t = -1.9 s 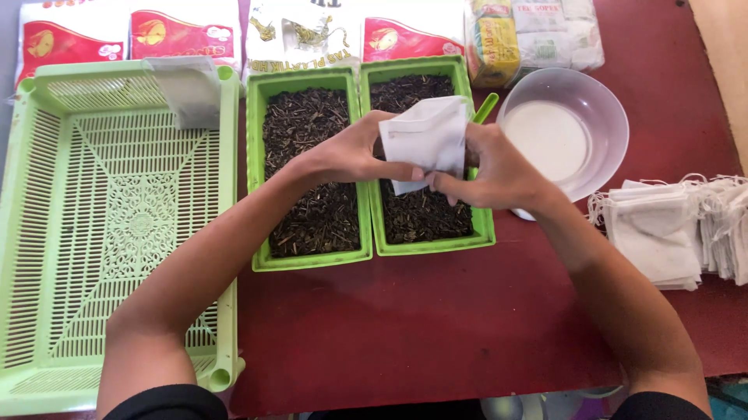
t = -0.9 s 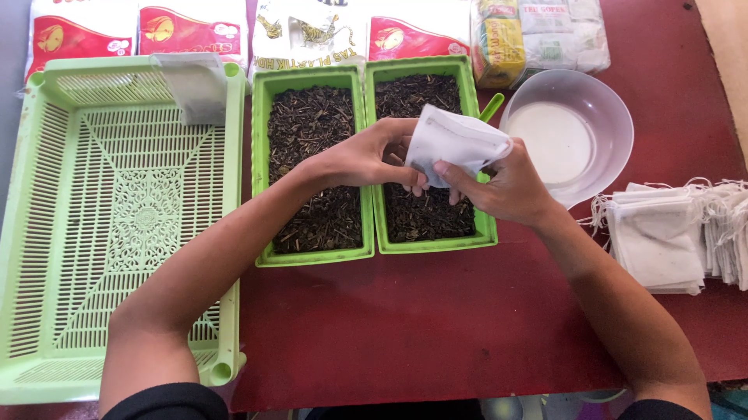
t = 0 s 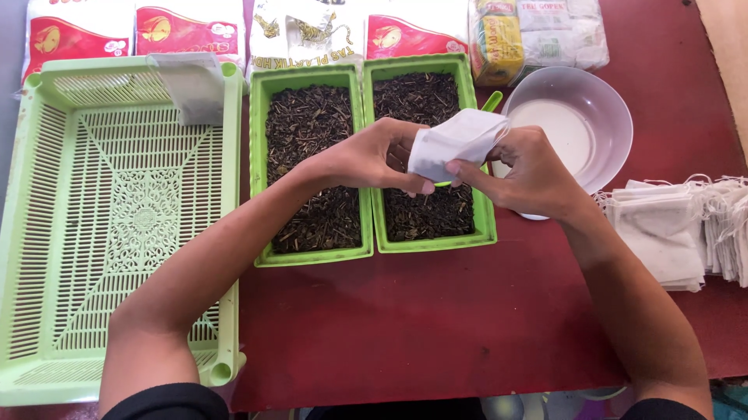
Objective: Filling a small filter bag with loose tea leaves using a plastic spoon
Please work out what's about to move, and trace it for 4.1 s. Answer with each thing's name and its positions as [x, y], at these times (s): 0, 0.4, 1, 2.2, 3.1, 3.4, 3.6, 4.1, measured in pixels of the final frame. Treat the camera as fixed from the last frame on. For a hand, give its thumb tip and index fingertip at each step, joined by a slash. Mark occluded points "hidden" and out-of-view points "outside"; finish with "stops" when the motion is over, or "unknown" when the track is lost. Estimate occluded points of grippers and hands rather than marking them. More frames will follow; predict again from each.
white filter bag: [456, 144] [460, 146] [453, 173] [450, 149] [419, 102] [417, 107] stops
green plastic spoon: [470, 134] [470, 134] [470, 134] [470, 134] [470, 134] [460, 144] stops
left hand: [436, 190]/[439, 169] [436, 180]/[435, 167] [432, 193]/[443, 178] [432, 151]/[445, 123] [399, 90]/[407, 82] [403, 90]/[409, 81] [405, 94]/[410, 87] [405, 94]/[411, 87]
right hand: [457, 165]/[459, 170] [460, 169]/[460, 163] [454, 189]/[452, 177] [469, 151]/[477, 150] [466, 141]/[474, 101] [452, 148]/[476, 96] [448, 158]/[472, 101] [450, 158]/[470, 91]

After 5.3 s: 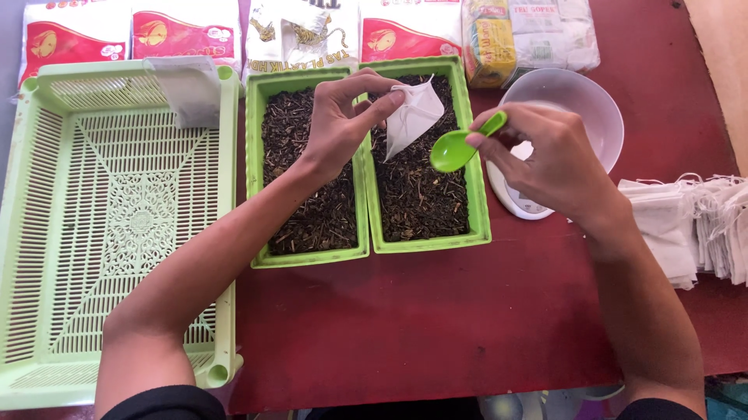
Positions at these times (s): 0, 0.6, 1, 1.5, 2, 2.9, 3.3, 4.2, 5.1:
white filter bag: [413, 115] [414, 117] [417, 119] [418, 117] [419, 116] [425, 110] [430, 133] [422, 121] [419, 114]
green plastic spoon: [467, 141] [459, 138] [460, 135] [464, 142] [460, 144] [480, 133] [544, 85] [522, 97] [462, 184]
left hand: [402, 99]/[406, 92] [404, 100]/[408, 93] [406, 103]/[408, 96] [408, 103]/[408, 99] [407, 104]/[407, 98] [406, 102]/[407, 94] [416, 117]/[420, 106] [404, 104]/[409, 96] [404, 97]/[408, 90]
right hand: [469, 141]/[475, 131] [458, 135]/[470, 133] [461, 128]/[471, 125] [460, 136]/[486, 141] [458, 134]/[483, 144] [493, 109]/[490, 115] [575, 59]/[561, 72] [532, 99]/[534, 90] [444, 162]/[477, 170]

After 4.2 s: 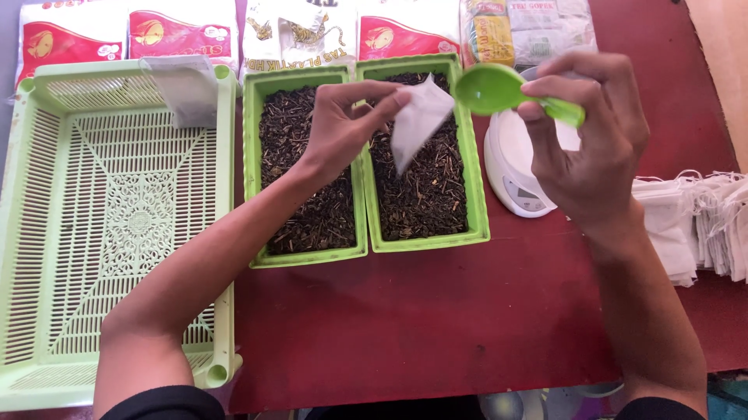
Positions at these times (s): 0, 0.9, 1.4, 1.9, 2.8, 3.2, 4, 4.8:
green plastic spoon: [518, 96] [459, 183] [457, 146] [468, 151] [445, 143] [456, 125] [462, 131] [462, 127]
right hand: [528, 98]/[530, 88] [442, 161]/[475, 169] [458, 137]/[464, 130] [463, 135]/[480, 134] [442, 151]/[450, 139] [455, 134]/[456, 119] [466, 125]/[470, 118] [470, 117]/[468, 108]

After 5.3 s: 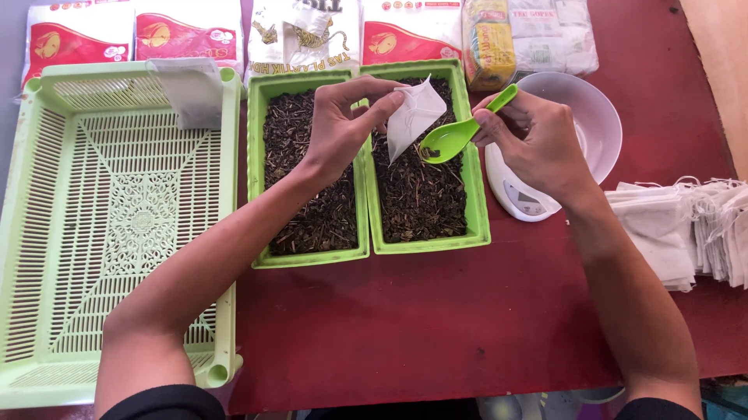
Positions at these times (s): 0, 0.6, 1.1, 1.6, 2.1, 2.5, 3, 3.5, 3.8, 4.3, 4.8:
white filter bag: [414, 115] [422, 120] [434, 146] [431, 138] [419, 119] [420, 119] [419, 120] [419, 118] [419, 118] [415, 115] [422, 141]
green plastic spoon: [466, 128] [488, 124] [514, 98] [501, 106] [474, 152] [461, 146] [458, 144] [458, 139] [457, 138] [456, 143] [505, 112]
left hand: [401, 98]/[407, 91] [409, 110]/[410, 100] [420, 128]/[424, 115] [416, 116]/[419, 107] [403, 97]/[406, 86] [405, 99]/[406, 89] [405, 98]/[406, 89] [403, 97]/[406, 88] [403, 96]/[405, 86] [401, 95]/[402, 84] [417, 123]/[424, 110]
right hand: [476, 117]/[475, 117] [507, 102]/[499, 104] [527, 98]/[536, 88] [503, 126]/[512, 107] [477, 137]/[483, 137] [463, 139]/[472, 136] [460, 140]/[467, 137] [461, 133]/[464, 131] [463, 129]/[463, 127] [468, 127]/[464, 126] [528, 92]/[514, 92]

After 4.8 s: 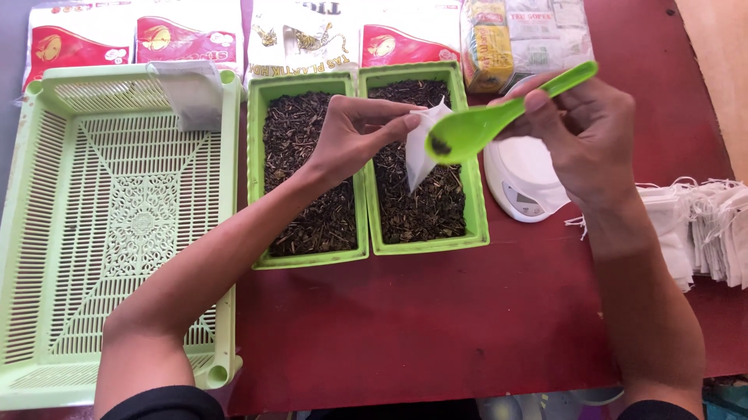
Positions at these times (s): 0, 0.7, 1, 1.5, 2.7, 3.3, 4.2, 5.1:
white filter bag: [421, 142] [427, 143] [397, 107] [402, 111] [403, 115] [407, 95] [425, 140] [410, 110]
green plastic spoon: [503, 114] [494, 109] [498, 99] [450, 125] [449, 131] [461, 137] [514, 94] [464, 138]
left hand: [415, 125]/[422, 112] [415, 121]/[421, 109] [380, 83]/[384, 75] [388, 88]/[390, 76] [391, 90]/[393, 78] [389, 90]/[389, 76] [416, 116]/[423, 105] [389, 88]/[402, 80]
right hand: [525, 94]/[511, 95] [504, 121]/[507, 107] [506, 99]/[511, 88] [454, 137]/[453, 116] [453, 131]/[453, 125] [479, 124]/[470, 119] [524, 91]/[528, 82] [477, 125]/[485, 116]

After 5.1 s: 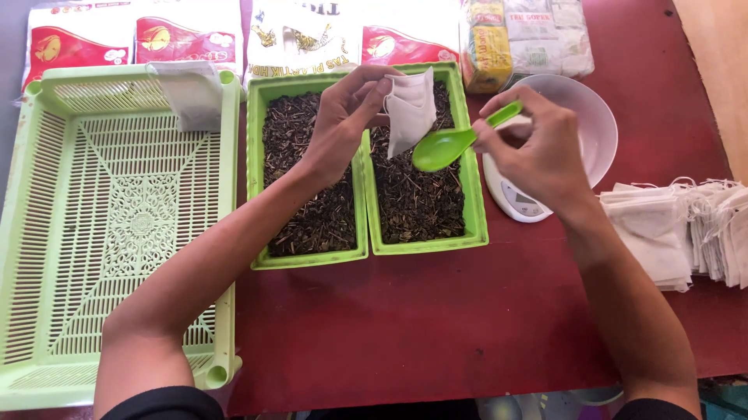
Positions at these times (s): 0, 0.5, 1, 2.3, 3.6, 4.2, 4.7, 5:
white filter bag: [410, 111] [408, 124] [418, 145] [432, 134] [442, 124] [422, 104] [441, 91] [449, 100]
left hand: [388, 89]/[402, 81] [395, 95]/[414, 93] [411, 120]/[433, 121] [427, 150]/[431, 127] [430, 159]/[431, 111] [431, 153]/[431, 145] [427, 149]/[430, 144] [431, 153]/[433, 137]
right hand: [476, 125]/[484, 117] [479, 121]/[489, 114] [428, 165]/[426, 151] [447, 144]/[442, 139] [449, 141]/[444, 123] [441, 149]/[445, 132] [460, 124]/[451, 129] [453, 127]/[449, 124]

